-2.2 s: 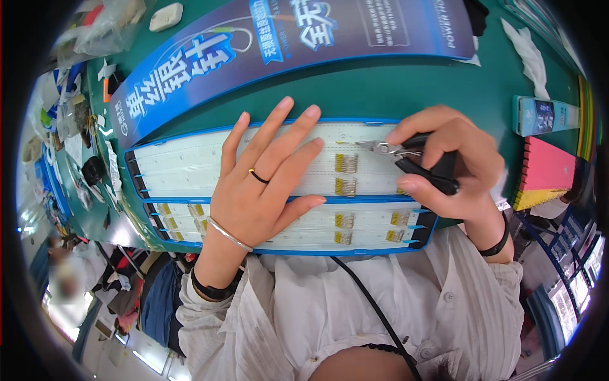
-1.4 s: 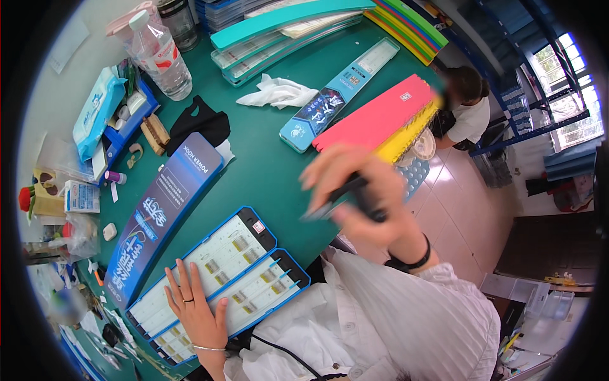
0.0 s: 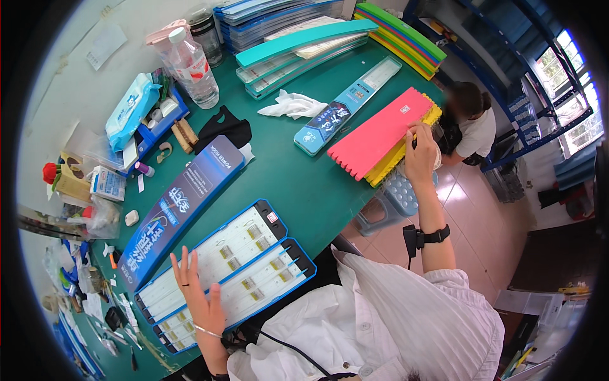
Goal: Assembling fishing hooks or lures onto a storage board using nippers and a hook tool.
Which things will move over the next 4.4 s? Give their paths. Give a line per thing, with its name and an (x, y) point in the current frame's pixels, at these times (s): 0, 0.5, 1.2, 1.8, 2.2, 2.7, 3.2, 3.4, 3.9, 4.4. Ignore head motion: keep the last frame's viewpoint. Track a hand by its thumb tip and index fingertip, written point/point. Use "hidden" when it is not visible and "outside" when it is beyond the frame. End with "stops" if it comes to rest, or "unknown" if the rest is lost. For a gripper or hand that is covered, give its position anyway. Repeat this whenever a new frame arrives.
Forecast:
black-handled nippers: (414, 142) (418, 132) (467, 207) (504, 240) (529, 225) (546, 214) (531, 206) (459, 228) (226, 288) (210, 254)
fishing line with two yellow-wrapped hooks: hidden hidden hidden (553, 231) (544, 201) (567, 193) (545, 198) (485, 233) (224, 303) (201, 273)
left hand: (218, 280)/(193, 252) (142, 306)/(139, 277) (237, 231)/(241, 186) (386, 231)/(384, 217) (382, 205)/(379, 200) (395, 197)/(393, 192) (382, 221)/(382, 206) (263, 274)/(249, 271) (146, 321)/(142, 316) (159, 321)/(132, 299)
right hand: (409, 132)/(410, 133) (410, 124)/(414, 123) (441, 178)/(443, 185) (544, 245)/(526, 227) (577, 227)/(573, 213) (583, 225)/(582, 222) (574, 211)/(569, 207) (492, 211)/(488, 201) (218, 305)/(220, 305) (207, 272)/(204, 270)

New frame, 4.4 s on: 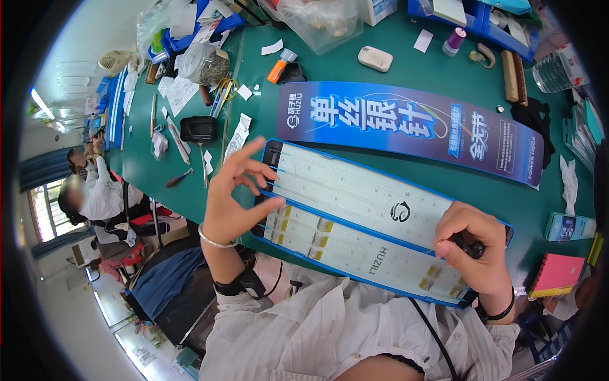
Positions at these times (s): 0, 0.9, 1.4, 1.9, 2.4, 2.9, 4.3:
black-handled nippers: (468, 246) (466, 259) (473, 258) (454, 276) (453, 278) (452, 273) (548, 234)
fishing line with two yellow-wrapped hooks: (437, 246) (431, 261) (434, 261) (416, 274) (412, 277) (412, 273) (461, 213)
left hand: (276, 194)/(263, 142) (282, 173)/(283, 167) (294, 185)/(301, 176) (258, 160)/(257, 155) (257, 158)/(247, 154) (256, 157)/(247, 156) (439, 207)/(444, 199)
right hand: (436, 245)/(439, 243) (430, 261)/(433, 256) (433, 262)/(437, 256) (415, 277)/(423, 266) (414, 280)/(423, 267) (413, 277)/(420, 265) (525, 210)/(548, 193)

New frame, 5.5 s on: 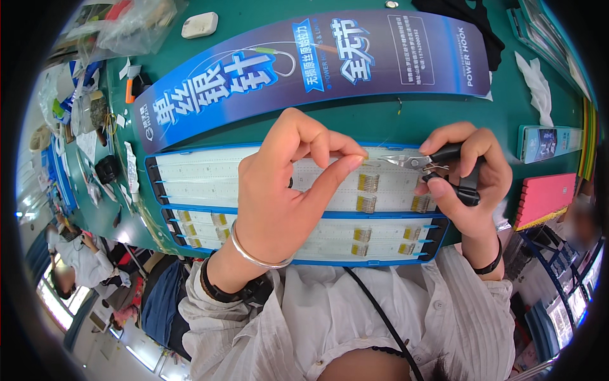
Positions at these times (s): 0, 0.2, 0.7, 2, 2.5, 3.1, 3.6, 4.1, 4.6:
black-handled nippers: (440, 167) (433, 169) (432, 177) (431, 178) (430, 178) (485, 184) (482, 179) (477, 182) (474, 177)
fishing line with two yellow-wrapped hooks: (372, 156) (372, 158) (370, 166) (368, 168) (366, 164) (384, 112) (417, 163) (423, 172) (416, 165)
left hand: (348, 160)/(315, 158) (346, 160)/(316, 159) (338, 228)/(345, 175) (350, 236)/(339, 170) (348, 228)/(338, 163) (384, 141)/(377, 134) (408, 163)/(410, 159) (407, 169)/(412, 166) (385, 225)/(398, 169)
right hand: (423, 184)/(460, 167) (419, 192)/(456, 170) (418, 184)/(446, 184) (424, 185)/(450, 185) (415, 179)/(444, 184) (483, 184)/(505, 183) (481, 177)/(499, 173) (476, 184)/(497, 179) (466, 180)/(494, 180)

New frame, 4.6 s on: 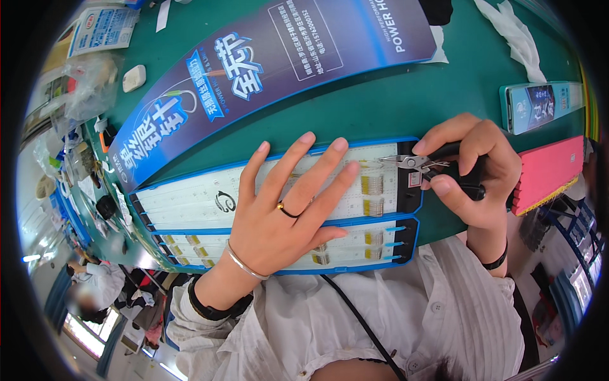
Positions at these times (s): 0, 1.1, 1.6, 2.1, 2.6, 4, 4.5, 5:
black-handled nippers: (438, 168) (434, 173) (437, 175) (474, 169) (563, 248) hidden outside (305, 331)
fishing line with two yellow-wrapped hooks: hidden hidden hidden hidden hidden hidden outside (275, 274)
left hand: (345, 232)/(347, 170) (358, 241)/(350, 174) (355, 240)/(349, 170) (294, 229)/(259, 166) (283, 220)/(244, 164) (360, 317)/(378, 258) (235, 327)/(250, 318) (133, 227)/(133, 218)
right hand: (427, 174)/(466, 168) (431, 177)/(464, 179) (432, 178)/(466, 183) (456, 166)/(486, 171) (564, 222)/(571, 221) unknown

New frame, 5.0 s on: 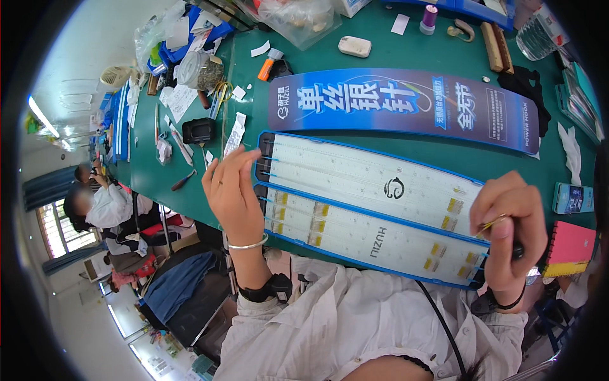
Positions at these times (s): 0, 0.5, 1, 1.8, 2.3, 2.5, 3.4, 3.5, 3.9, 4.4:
black-handled nippers: (515, 248) (472, 255) (473, 252) (496, 231) (542, 183) (552, 215) (503, 203) (504, 203) (499, 208) (499, 209)
fishing line with two yellow-wrapped hooks: (490, 224) (437, 261) (436, 261) (456, 202) (452, 186) (456, 187) (457, 191) (456, 191) (451, 196) (454, 201)
left hand: (246, 163)/(252, 154) (255, 148)/(251, 144) (253, 147)/(249, 143) (365, 182)/(365, 141) (440, 189)/(456, 159) (444, 187)/(455, 154) (442, 189)/(448, 162) (441, 192)/(450, 165) (421, 244)/(443, 203) (428, 246)/(440, 199)
right hand: (496, 215)/(491, 213) (434, 247)/(439, 237) (433, 245)/(441, 234) (468, 209)/(472, 201) (525, 168)/(541, 139) (524, 212)/(552, 184) (485, 225)/(514, 200) (486, 223)/(513, 201) (488, 209)/(507, 211) (489, 210)/(506, 213)

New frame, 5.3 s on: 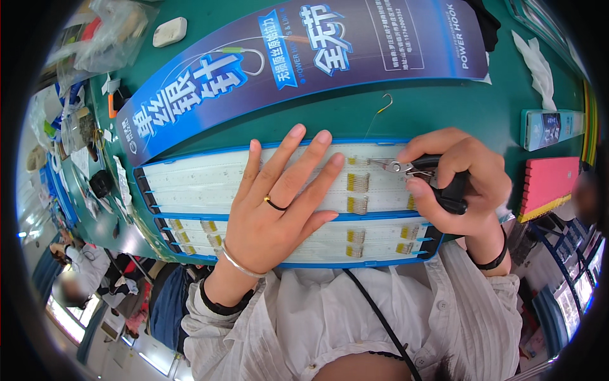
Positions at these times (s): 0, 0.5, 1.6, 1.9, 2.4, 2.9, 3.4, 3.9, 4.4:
black-handled nippers: (428, 175) (429, 179) (442, 170) (486, 169) (484, 177) (479, 177) (475, 174) stops
fishing line with two yellow-wrapped hooks: (358, 161) (353, 161) (354, 159) (379, 108) (422, 172) (420, 174) (416, 166) stops
left hand: (329, 216)/(338, 162) (325, 213)/(336, 160) (335, 184)/(336, 154) (353, 154)/(349, 148) (398, 175)/(404, 172) (396, 179)/(402, 167) (387, 226)/(393, 164) (394, 228)/(386, 169) (386, 224)/(383, 162)
right hand: (409, 175)/(442, 179) (410, 186)/(445, 184) (420, 184)/(459, 181) (471, 175)/(505, 175) (478, 181)/(501, 171) (473, 184)/(500, 174) (465, 181)/(497, 182) stops

